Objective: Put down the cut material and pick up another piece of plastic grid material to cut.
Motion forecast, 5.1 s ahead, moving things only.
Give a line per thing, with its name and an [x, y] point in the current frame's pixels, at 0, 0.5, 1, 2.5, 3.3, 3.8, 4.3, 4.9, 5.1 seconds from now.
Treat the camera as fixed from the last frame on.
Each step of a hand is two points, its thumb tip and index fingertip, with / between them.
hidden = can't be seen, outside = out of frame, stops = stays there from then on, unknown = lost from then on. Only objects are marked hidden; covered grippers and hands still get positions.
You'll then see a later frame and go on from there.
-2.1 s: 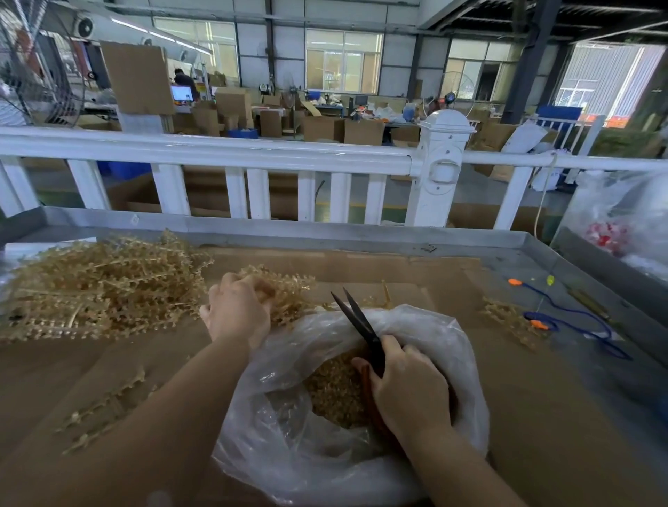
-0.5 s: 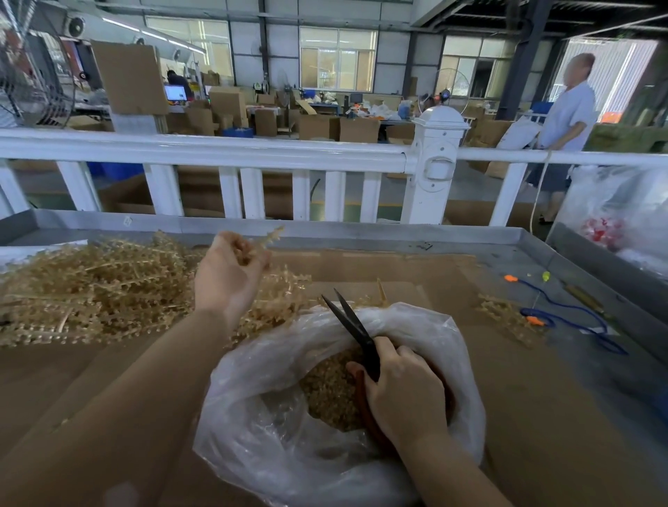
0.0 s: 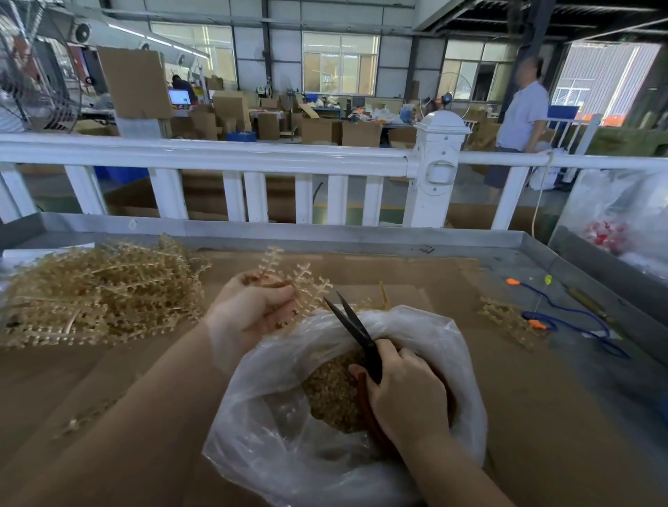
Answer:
black scissors with red handles: [372, 353] [389, 336] [389, 327] [365, 365] [366, 367] [359, 373] stops
golden plastic grid piece: [292, 285] [304, 309] [346, 325] [302, 318] [303, 312] [303, 327] [299, 342] [299, 348] [300, 349]
left hand: [293, 295]/[280, 280] [314, 318]/[310, 310] [324, 316]/[330, 323] [312, 318]/[310, 317] [315, 320]/[308, 313] [314, 335]/[312, 329] [322, 345]/[317, 334] [318, 344]/[321, 336] [319, 344]/[321, 338]
right hand: [350, 358]/[366, 337] [378, 331]/[376, 333] [370, 326]/[369, 316] [340, 369]/[351, 349] [340, 370]/[350, 357] [333, 378]/[347, 368] [333, 379]/[347, 362] stops

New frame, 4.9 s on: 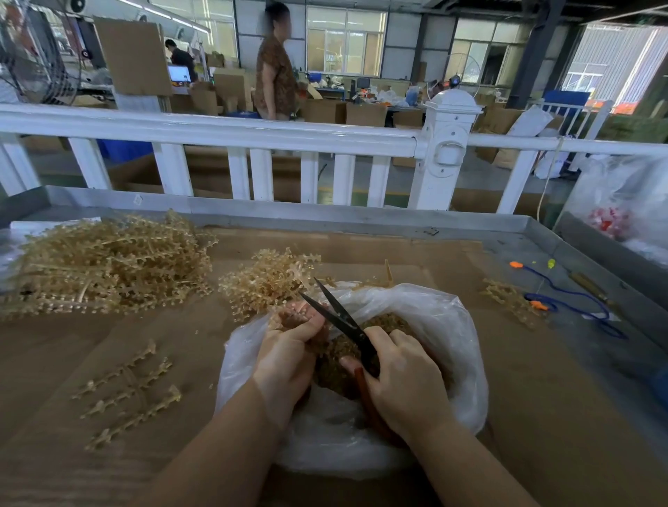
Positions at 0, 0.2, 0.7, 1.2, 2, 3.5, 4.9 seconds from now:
black scissors with red handles: [365, 349] [365, 347] [364, 344] [363, 345] [363, 343] [362, 336] [365, 341]
golden plastic grid piece: [308, 321] [309, 322] [310, 317] [309, 317] [314, 317] [319, 326] [324, 335]
left hand: [326, 318]/[329, 311] [328, 318]/[330, 312] [326, 318]/[329, 308] [326, 316]/[331, 311] [330, 316]/[336, 313] [338, 321]/[344, 320] [338, 322]/[335, 313]
right hand: [341, 353]/[356, 337] [343, 352]/[356, 336] [342, 351]/[355, 333] [343, 350]/[353, 330] [340, 348]/[351, 336] [338, 336]/[350, 332] [350, 344]/[350, 328]

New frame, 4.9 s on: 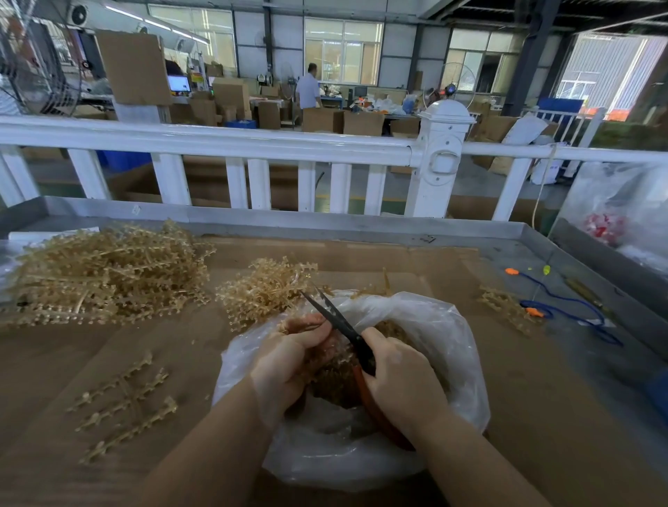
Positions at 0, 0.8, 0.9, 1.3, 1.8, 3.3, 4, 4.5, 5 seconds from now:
black scissors with red handles: [362, 349] [365, 352] [365, 352] [370, 350] [381, 342] [382, 321] [374, 326] [367, 348] [363, 349]
golden plastic grid piece: [322, 343] [327, 346] [327, 346] [331, 331] [320, 315] [342, 316] [332, 311] [299, 298] [297, 308]
left hand: [336, 330]/[333, 322] [337, 338]/[332, 327] [337, 338]/[333, 327] [326, 341]/[330, 321] [327, 325]/[329, 310] [348, 325]/[340, 324] [346, 346]/[336, 321] [320, 328]/[307, 311] [323, 331]/[310, 307]
right hand: [348, 352]/[348, 337] [352, 346]/[352, 343] [351, 347]/[353, 344] [350, 348]/[356, 341] [357, 344]/[363, 343] [356, 328]/[357, 304] [347, 329]/[349, 316] [339, 360]/[349, 340] [334, 358]/[345, 341]

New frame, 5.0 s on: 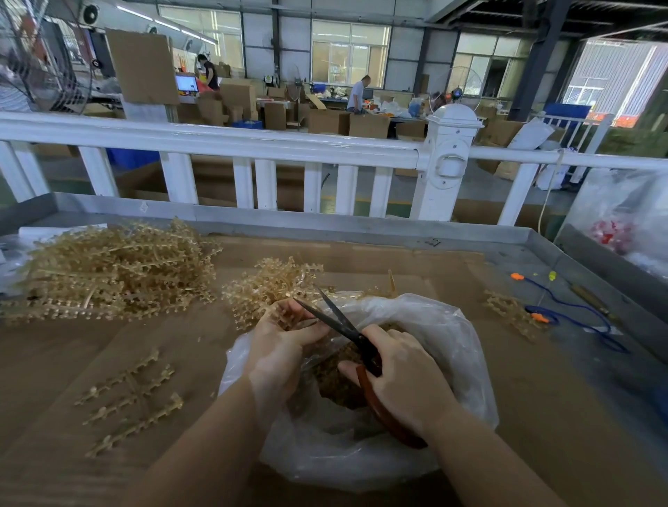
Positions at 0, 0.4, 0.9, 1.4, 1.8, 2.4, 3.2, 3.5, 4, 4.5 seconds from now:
golden plastic grid piece: [303, 308] [304, 310] [303, 316] [307, 318] [313, 322] [316, 330] stops
left hand: [328, 331]/[315, 307] [330, 333]/[322, 315] [333, 335]/[323, 308] [336, 345]/[323, 319] [328, 324]/[320, 315] [328, 327]/[322, 324] [330, 331]/[323, 324] [328, 331]/[322, 324] [320, 329]/[316, 323] [323, 331]/[326, 321]
right hand: [339, 359]/[350, 342] [338, 353]/[347, 344] [339, 356]/[351, 348] [342, 357]/[353, 347] [345, 359]/[359, 356] [352, 357]/[365, 351] [352, 358]/[363, 345] [351, 360]/[364, 350] [344, 367]/[355, 340] [340, 366]/[352, 341]

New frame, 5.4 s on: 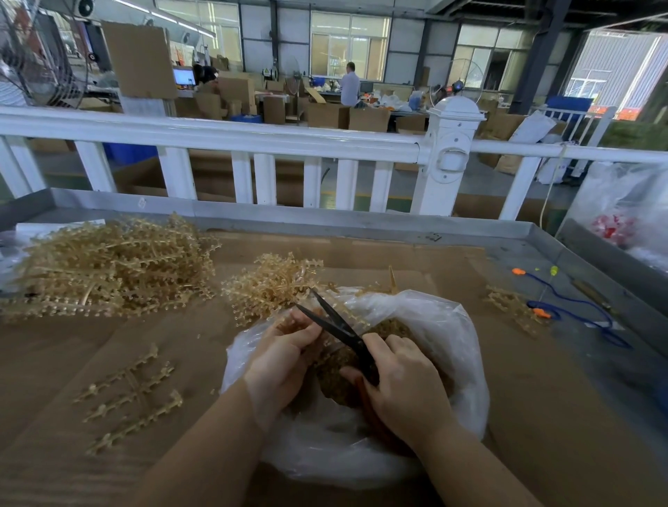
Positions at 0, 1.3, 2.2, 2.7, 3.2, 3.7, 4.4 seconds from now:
black scissors with red handles: [364, 354] [376, 344] [359, 343] [357, 342] [357, 344] [373, 338] [374, 340]
golden plastic grid piece: [320, 326] [322, 328] [321, 334] [323, 334] [329, 332] [336, 318] [335, 317]
left hand: [323, 330]/[324, 323] [320, 314]/[324, 310] [321, 315]/[321, 313] [326, 318]/[335, 315] [331, 319]/[331, 319] [331, 330]/[338, 307] [334, 334]/[338, 307]
right hand: [340, 362]/[354, 335] [351, 346]/[361, 332] [337, 346]/[349, 326] [329, 341]/[344, 336] [332, 341]/[348, 337] [345, 335]/[355, 332] [348, 343]/[360, 336]

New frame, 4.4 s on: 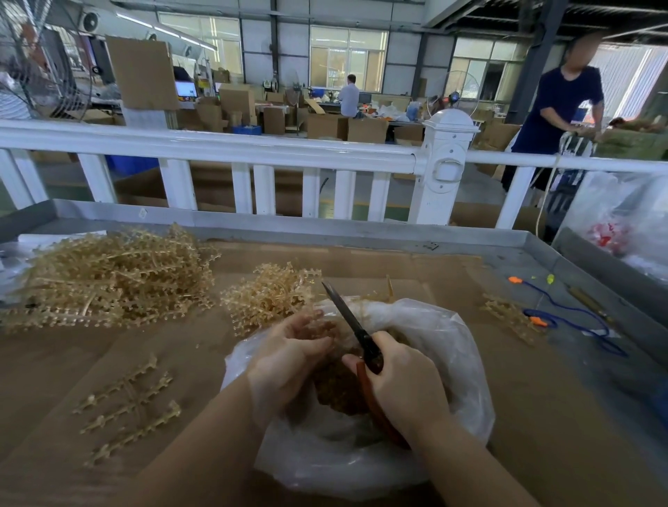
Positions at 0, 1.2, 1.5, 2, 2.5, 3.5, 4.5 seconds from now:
black scissors with red handles: [369, 349] [370, 354] [370, 351] [357, 352] [364, 348] [361, 363] [361, 365]
left hand: [330, 343]/[335, 316] [328, 350]/[327, 323] [335, 355]/[335, 329] [336, 361]/[340, 336] [328, 351]/[322, 319] [319, 343]/[313, 315] [332, 348]/[321, 326]
right hand: [344, 352]/[356, 346] [340, 360]/[354, 353] [345, 350]/[352, 340] [342, 355]/[335, 334] [336, 352]/[344, 336] [337, 373]/[348, 345] [339, 371]/[354, 358]

